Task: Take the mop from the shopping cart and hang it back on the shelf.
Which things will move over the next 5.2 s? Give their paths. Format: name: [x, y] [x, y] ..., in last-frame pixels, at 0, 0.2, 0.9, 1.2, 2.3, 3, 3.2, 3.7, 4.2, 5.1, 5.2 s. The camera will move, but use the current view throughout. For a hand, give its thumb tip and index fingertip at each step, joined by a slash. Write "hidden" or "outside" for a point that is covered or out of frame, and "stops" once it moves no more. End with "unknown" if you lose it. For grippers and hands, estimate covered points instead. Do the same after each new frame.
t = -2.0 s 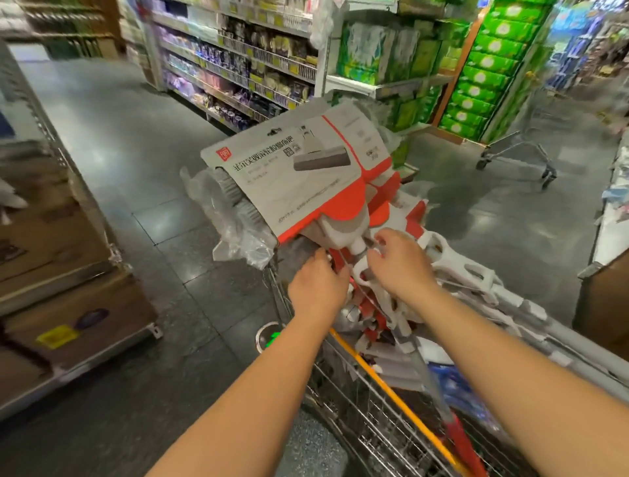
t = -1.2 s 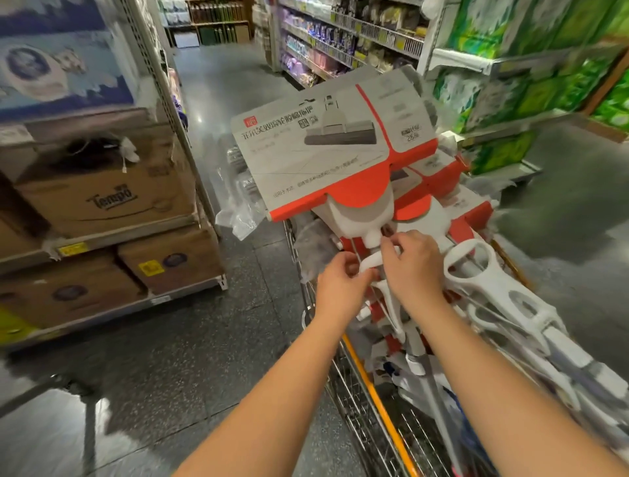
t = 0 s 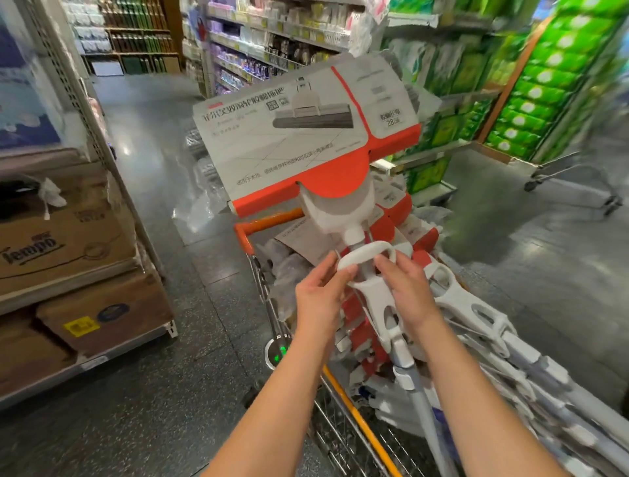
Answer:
sponge mop with grey and red handle: [378, 300] [380, 273] [376, 119] hidden hidden hidden hidden hidden hidden hidden hidden
left hand: [353, 267]/[335, 250] [364, 233]/[352, 214] [414, 63]/[425, 44] outside unknown
right hand: [374, 257]/[364, 252] [384, 226]/[377, 217] [463, 27]/[441, 1] unknown

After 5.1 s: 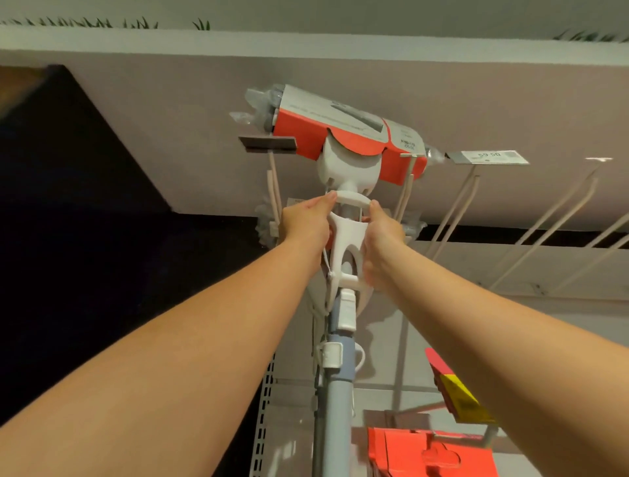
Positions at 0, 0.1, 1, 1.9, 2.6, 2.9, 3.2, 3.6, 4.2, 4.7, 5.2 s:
sponge mop with grey and red handle: [348, 238] [347, 241] [341, 277] [334, 290] [397, 306] [397, 306] [397, 306] [397, 306] hidden hidden hidden
left hand: [335, 194]/[336, 200] [332, 198]/[336, 205] [322, 243]/[322, 246] [315, 317]/[323, 305] outside unknown
right hand: [369, 204]/[354, 221] [366, 207]/[351, 224] [355, 244]/[349, 261] [339, 301]/[350, 293] outside unknown

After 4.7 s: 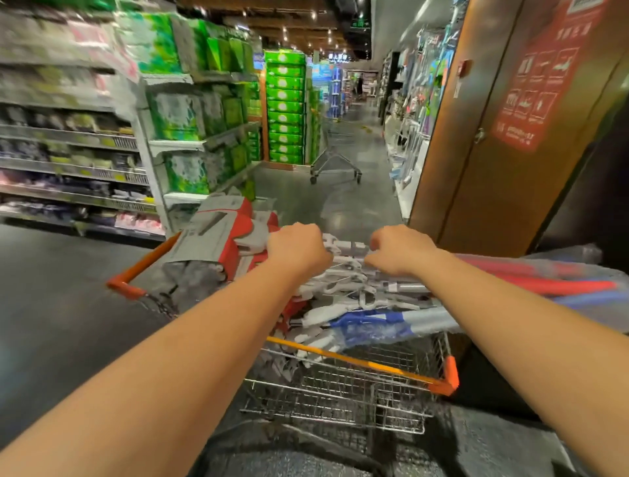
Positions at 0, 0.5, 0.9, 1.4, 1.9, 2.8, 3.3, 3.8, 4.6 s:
sponge mop with plastic-wrapped red handle: [339, 245] [339, 245] [339, 245] [339, 245] [307, 238] [305, 242] [299, 208] [287, 203] outside
left hand: [325, 248]/[313, 247] [275, 268]/[267, 262] [269, 267]/[264, 258] [280, 251]/[272, 245] [285, 239]/[273, 253] [281, 241]/[279, 243] [268, 201]/[269, 198] [249, 171]/[253, 164] [582, 296]/[595, 277]
right hand: [365, 255]/[373, 256] [314, 267]/[318, 266] [290, 257]/[298, 259] [296, 244]/[299, 241] [287, 235]/[290, 230] [285, 225]/[288, 238] [283, 179]/[284, 194] [279, 155]/[276, 168] outside

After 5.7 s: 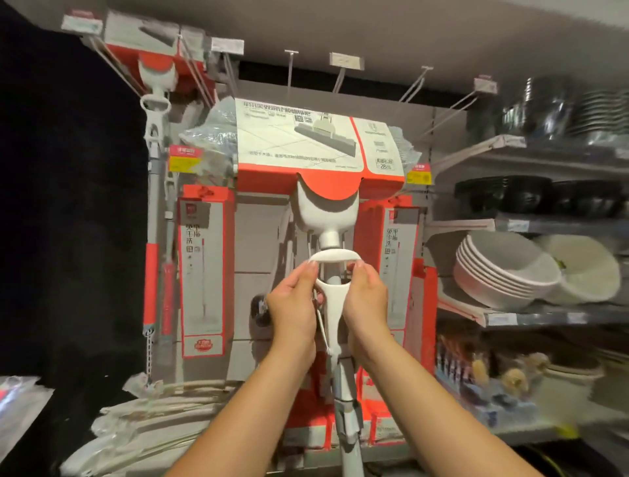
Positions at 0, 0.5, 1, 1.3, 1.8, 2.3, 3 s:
sponge mop with plastic-wrapped red handle: [334, 303] [346, 222] [340, 176] [323, 158] [316, 129] [318, 112] [323, 110]
left hand: [314, 266]/[321, 259] [331, 192]/[340, 187] [327, 147]/[334, 147] [311, 130]/[318, 129] [310, 100]/[313, 103] [318, 83]/[318, 85] [319, 78]/[317, 88]
right hand: [356, 262]/[338, 270] [367, 191]/[350, 198] [355, 149]/[343, 155] [340, 134]/[327, 140] [330, 108]/[317, 116] [330, 90]/[316, 95] [327, 93]/[317, 98]

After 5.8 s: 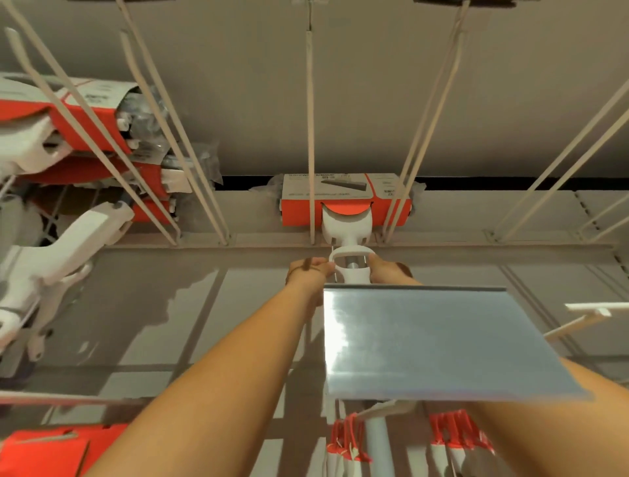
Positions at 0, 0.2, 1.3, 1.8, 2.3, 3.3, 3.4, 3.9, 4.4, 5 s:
sponge mop with plastic-wrapped red handle: [355, 278] [356, 278] [494, 263] stops
left hand: [336, 267]/[336, 264] [333, 264]/[329, 271] [319, 228]/[230, 248] unknown
right hand: [365, 255]/[364, 277] [380, 244]/[377, 254] [452, 221]/[469, 251] unknown

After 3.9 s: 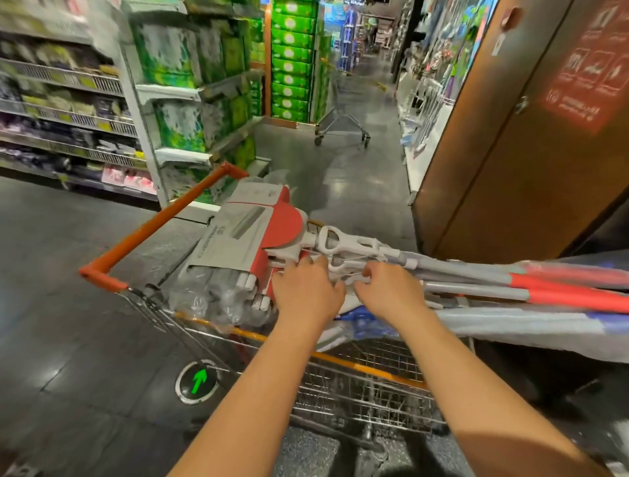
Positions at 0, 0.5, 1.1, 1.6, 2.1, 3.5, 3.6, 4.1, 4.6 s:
wide sponge mop with large red label flap: [354, 246] [354, 246] [354, 246] [342, 250] [348, 251] [367, 257] [392, 273] outside hidden
left hand: [340, 277]/[322, 259] [327, 255]/[318, 243] [323, 237]/[311, 239] [320, 238]/[325, 256] [325, 241]/[329, 246] [343, 208]/[354, 203] [370, 220]/[383, 216] outside unknown
right hand: [358, 276]/[363, 271] [348, 248]/[352, 246] [327, 226]/[327, 221] [317, 225]/[320, 234] [313, 227]/[315, 238] [363, 195]/[361, 213] [392, 207]/[387, 224] outside unknown

